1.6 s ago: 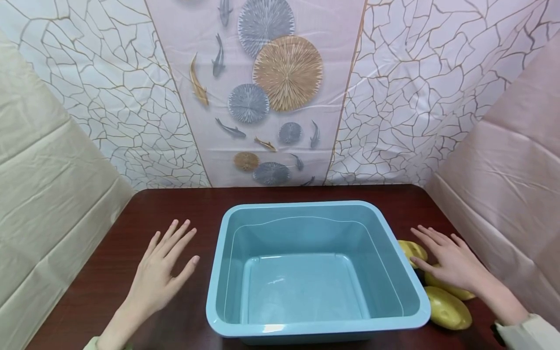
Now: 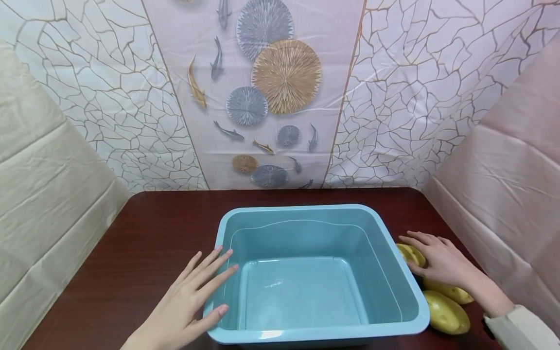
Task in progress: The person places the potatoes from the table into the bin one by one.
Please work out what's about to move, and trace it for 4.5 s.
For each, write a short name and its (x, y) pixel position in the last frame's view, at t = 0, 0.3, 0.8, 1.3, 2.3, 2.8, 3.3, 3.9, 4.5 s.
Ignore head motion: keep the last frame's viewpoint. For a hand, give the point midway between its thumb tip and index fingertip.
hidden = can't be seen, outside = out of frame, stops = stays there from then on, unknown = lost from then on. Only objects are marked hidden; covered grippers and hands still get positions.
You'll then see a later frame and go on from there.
left hand: (241, 283) (244, 289) stops

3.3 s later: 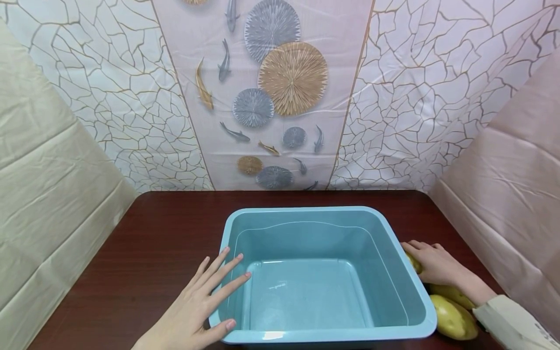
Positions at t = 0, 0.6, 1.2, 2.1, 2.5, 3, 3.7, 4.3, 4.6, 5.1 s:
yellow potato: (414, 262) (415, 259) (417, 255) (420, 248) (424, 245) (426, 239) (422, 234) (418, 232) (414, 231) (403, 229)
right hand: (403, 260) (405, 259) (413, 254) (420, 246) (424, 243) (426, 238) (418, 234) (415, 232) (410, 231) (397, 232)

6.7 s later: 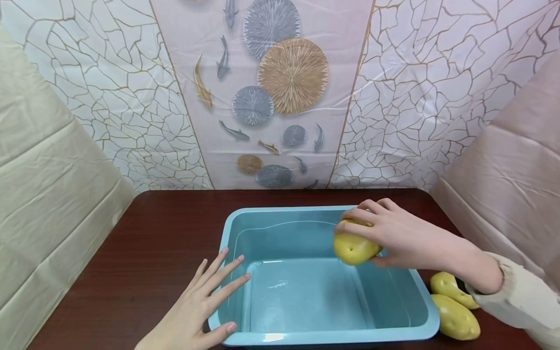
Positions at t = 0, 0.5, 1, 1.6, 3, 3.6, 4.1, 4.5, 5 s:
yellow potato: (357, 242) (344, 253) (333, 258) (327, 262) (322, 277) (317, 287) (347, 312) stops
right hand: (358, 246) (346, 254) (336, 261) (331, 264) (327, 276) (327, 276) (329, 274) (332, 272) (338, 271)

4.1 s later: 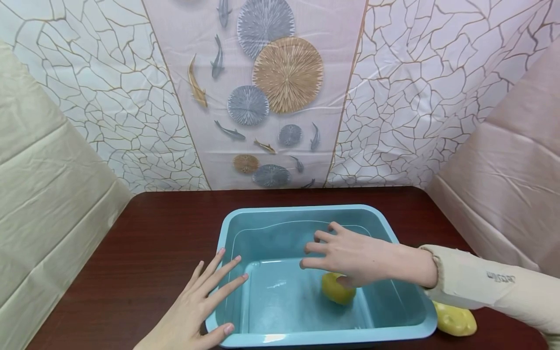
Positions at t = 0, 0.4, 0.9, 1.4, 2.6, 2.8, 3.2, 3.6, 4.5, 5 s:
right hand: (325, 273) (328, 271) (335, 270) (341, 269) (360, 268) (361, 267) (368, 269) (376, 270) (391, 272) (405, 272)

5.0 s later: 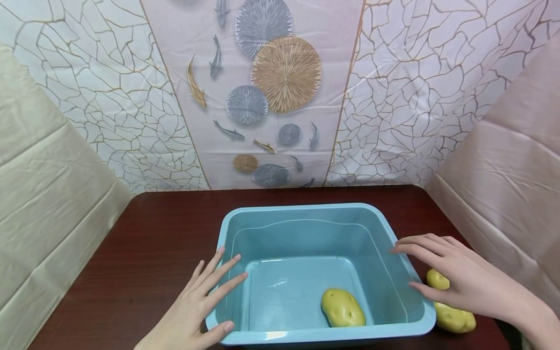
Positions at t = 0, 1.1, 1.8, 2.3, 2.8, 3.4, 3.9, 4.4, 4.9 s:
right hand: (403, 270) (441, 269) (424, 272) (410, 276) unknown

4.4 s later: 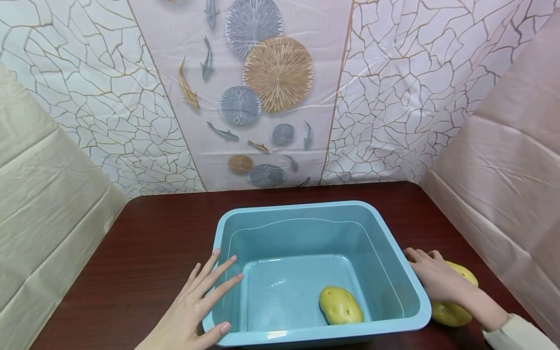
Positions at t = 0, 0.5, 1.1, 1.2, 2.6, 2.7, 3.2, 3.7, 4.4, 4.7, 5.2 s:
yellow potato: hidden hidden hidden hidden (417, 262) (417, 261) (420, 260) (424, 257) (431, 249) (431, 247) (429, 243)
right hand: (397, 277) (397, 271) (396, 270) (396, 270) (408, 261) (409, 260) (415, 258) (421, 257) (429, 250) (428, 247) (426, 244)

